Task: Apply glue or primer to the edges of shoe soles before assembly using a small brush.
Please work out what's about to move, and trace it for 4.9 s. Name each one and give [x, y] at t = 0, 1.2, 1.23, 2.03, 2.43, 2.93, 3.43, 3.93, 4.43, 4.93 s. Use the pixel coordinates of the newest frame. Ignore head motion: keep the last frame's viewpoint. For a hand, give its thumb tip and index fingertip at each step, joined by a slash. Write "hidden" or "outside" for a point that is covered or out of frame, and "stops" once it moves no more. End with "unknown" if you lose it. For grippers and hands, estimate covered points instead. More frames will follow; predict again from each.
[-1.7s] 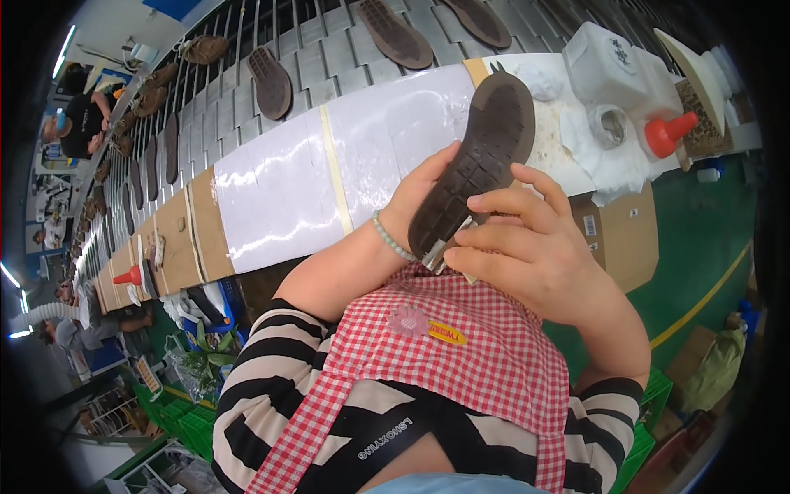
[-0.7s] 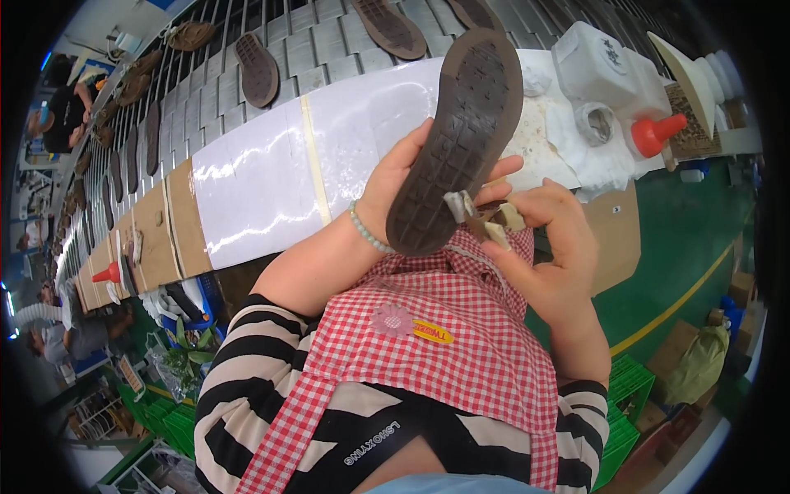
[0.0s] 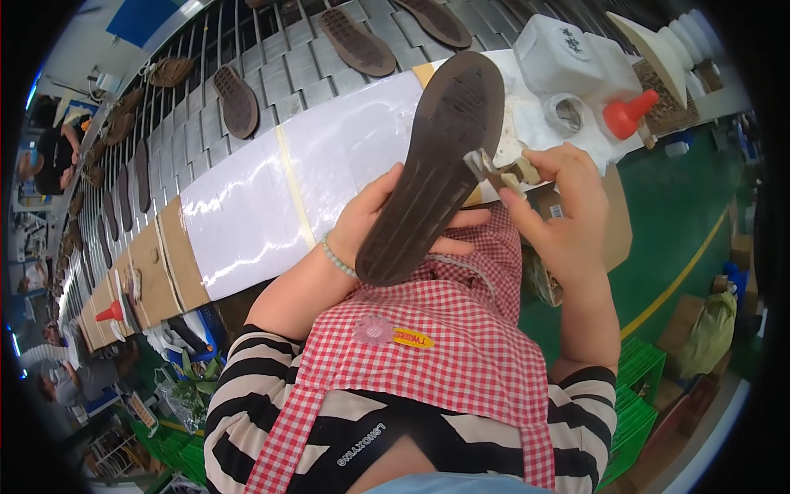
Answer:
dark brown shoe sole: [434, 167] [340, 197] [341, 201] [420, 151] [424, 156] [423, 168] [437, 179] [420, 154] [430, 155] [435, 163]
metal clip glue applicator: [497, 174] [571, 115] [571, 116] [420, 179] [418, 193] [403, 250] [443, 229] [455, 207] [463, 204] [513, 154]
left hand: [401, 159]/[462, 160] [276, 171]/[338, 156] [279, 174]/[342, 162] [394, 134]/[444, 122] [400, 140]/[446, 129] [401, 143]/[447, 132] [411, 142]/[469, 142] [386, 122]/[445, 108] [414, 140]/[456, 123] [449, 167]/[472, 144]
right hand: [511, 196]/[529, 159] [578, 122]/[583, 101] [581, 121]/[587, 101] [452, 196]/[441, 157] [448, 211]/[432, 180] [444, 251]/[418, 236] [482, 245]/[460, 222] [468, 236]/[483, 195] [482, 223]/[499, 187] [514, 183]/[538, 149]

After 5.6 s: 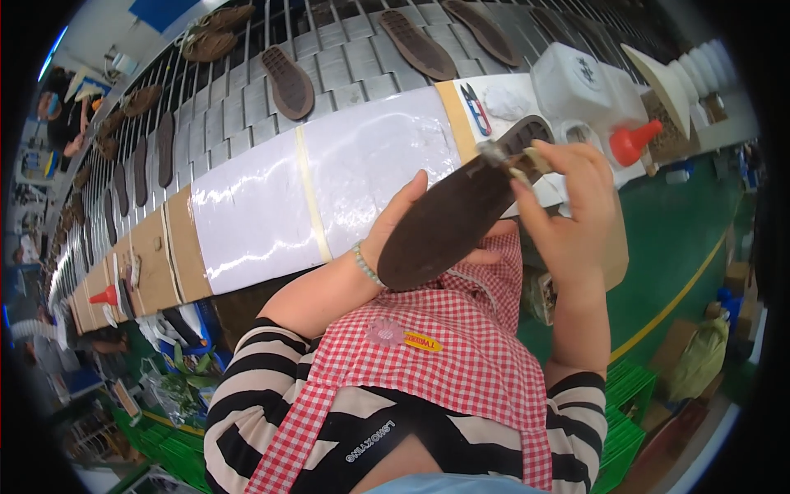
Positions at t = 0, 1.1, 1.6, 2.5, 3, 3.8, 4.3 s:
dark brown shoe sole: [457, 207] [261, 104] [249, 102] stops
metal clip glue applicator: [510, 162] [517, 194] [440, 165] [415, 156] [440, 187] [442, 205] [429, 199]
red and blue thread snips: [476, 110] [476, 110] [476, 110] [514, 156] [490, 191] [481, 191] [480, 147]
left hand: [427, 169]/[488, 176] [238, 102]/[255, 87] [411, 177]/[419, 151] [396, 173]/[392, 169] [418, 202]/[415, 195] [419, 217]/[417, 208] [407, 211]/[405, 206]
right hand: [520, 194]/[535, 154] [528, 217]/[542, 180] [454, 165]/[441, 157] [514, 160]/[496, 152] [491, 195]/[472, 199] [470, 200]/[471, 207] [480, 155]/[488, 145]

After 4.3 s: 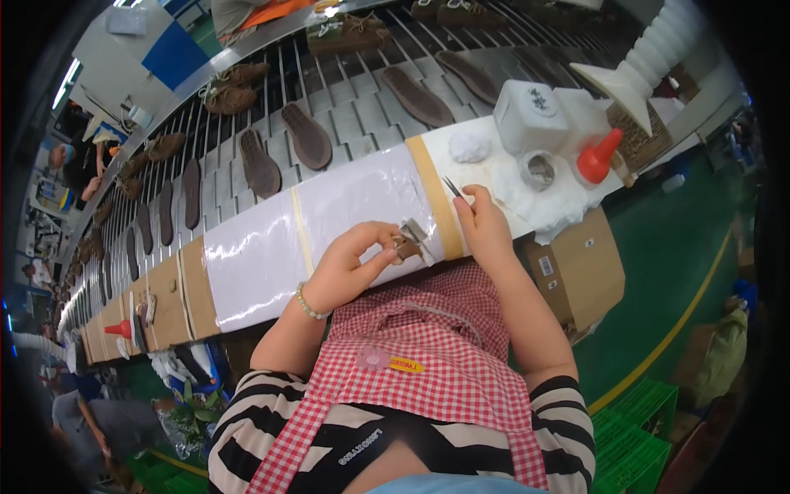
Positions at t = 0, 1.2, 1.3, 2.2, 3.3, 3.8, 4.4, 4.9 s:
dark brown shoe sole: [259, 163] [259, 163] [259, 163] [260, 164] [275, 158] stops
dark brown shoe sole: [193, 194] [193, 194] [193, 194] [193, 194] [258, 154] [360, 191] [355, 198] [379, 217]
metal clip glue applicator: [411, 243] [372, 216] [369, 213] [450, 174] [474, 166] [568, 161] [545, 161] [557, 153]
red and blue thread snips: [457, 193] [454, 154] [465, 152] [457, 152] stops
left hand: [393, 256]/[391, 252] [358, 232]/[361, 222] [354, 227]/[357, 218] [278, 173]/[269, 161] [232, 163]/[269, 132] [324, 186]/[375, 167] [324, 193]/[364, 172] [355, 208]/[391, 193]
right hand: [459, 201]/[467, 191] [454, 167]/[463, 160] [459, 166]/[467, 158] [455, 189]/[455, 155] [483, 174]/[491, 142] [577, 168]/[582, 143] [550, 167]/[551, 145] [564, 169]/[568, 142]

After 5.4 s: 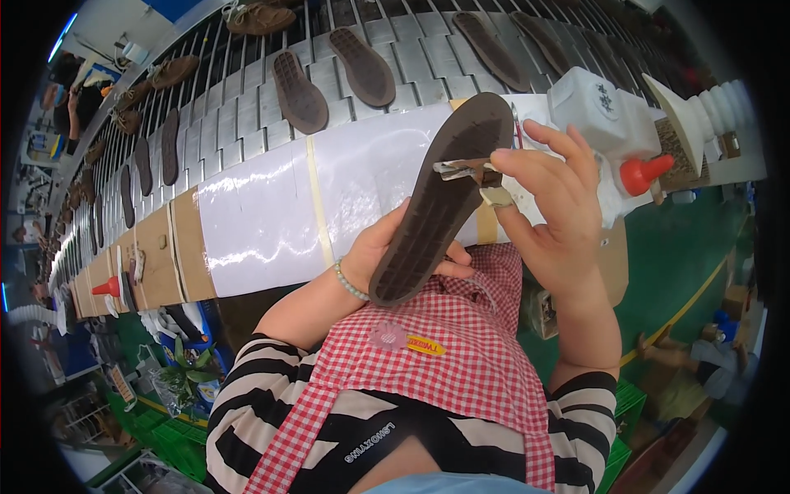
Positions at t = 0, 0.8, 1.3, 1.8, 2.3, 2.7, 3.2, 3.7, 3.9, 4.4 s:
dark brown shoe sole: [439, 198] [427, 188] [422, 200] [414, 203] [404, 199] [412, 208] [429, 212] [426, 182] [362, 163] [376, 208]
metal clip glue applicator: [475, 174] [414, 259] [403, 283] [449, 271] [437, 272] [446, 261] [483, 221] [585, 166] [609, 170] [592, 160]
left hand: [404, 196]/[460, 208] [400, 175]/[447, 171] [404, 177]/[454, 170] [392, 169]/[450, 165] [376, 165]/[442, 163] [385, 176]/[448, 167] [398, 193]/[456, 189] [383, 169]/[442, 154] [324, 132]/[366, 103] [330, 180]/[393, 183]
right hand: [509, 194]/[498, 160] [455, 271]/[431, 247] [437, 296]/[418, 285] [471, 290]/[465, 262] [443, 300]/[460, 264] [459, 280]/[476, 245] [487, 248]/[511, 215] [588, 185]/[613, 164] [612, 180]/[628, 164] [599, 166]/[610, 147]

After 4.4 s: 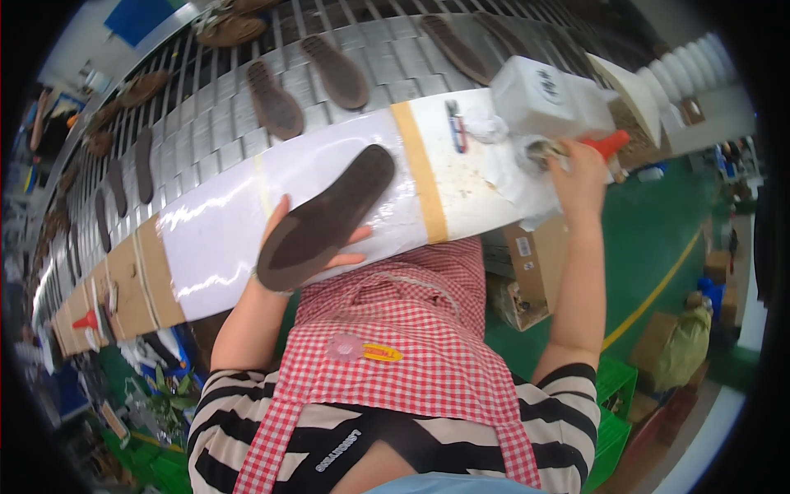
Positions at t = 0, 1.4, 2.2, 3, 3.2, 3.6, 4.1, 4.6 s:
dark brown shoe sole: [327, 219] [387, 192] [389, 218] [374, 192] [380, 192] [383, 197] [387, 201] [394, 199]
metal clip glue applicator: [547, 152] [354, 285] [369, 284] [404, 254] [408, 248] [436, 228] [455, 198] [384, 230]
left hand: [283, 194]/[345, 193] [363, 180]/[407, 168] [376, 194]/[415, 192] [339, 165]/[406, 159] [338, 165]/[402, 154] [347, 176]/[413, 169] [354, 185]/[406, 174] [371, 185]/[415, 166]
right hand: [555, 157]/[565, 137] [391, 289]/[364, 268] [405, 304]/[384, 294] [414, 280]/[428, 245] [420, 272]/[434, 239] [442, 251]/[459, 217] [471, 221]/[486, 183] [407, 248]/[401, 208]

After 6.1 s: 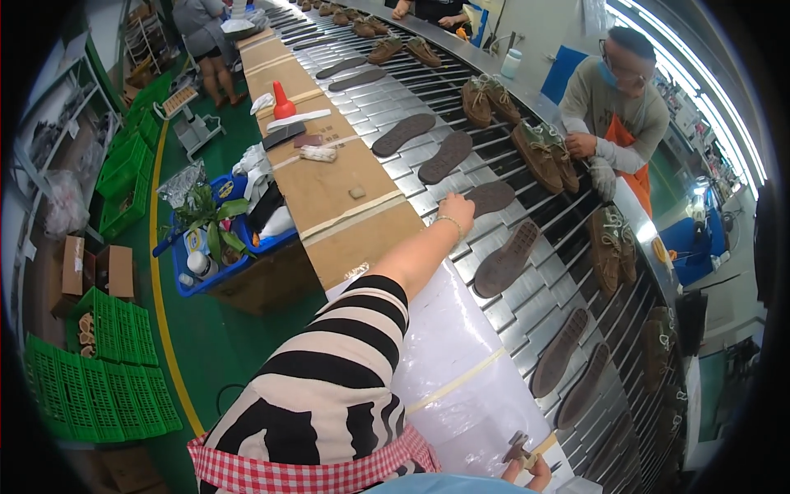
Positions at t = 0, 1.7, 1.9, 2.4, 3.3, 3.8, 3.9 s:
dark brown shoe sole: [481, 200] [494, 451] [496, 462] [495, 451] stops
metal clip glue applicator: [523, 453] outside outside outside outside outside outside
left hand: [474, 222]/[467, 206] [497, 415]/[505, 439] [493, 423]/[501, 448] [490, 415]/[499, 441] [486, 417]/[494, 442] stops
right hand: [513, 463]/[540, 457] outside outside outside outside outside outside

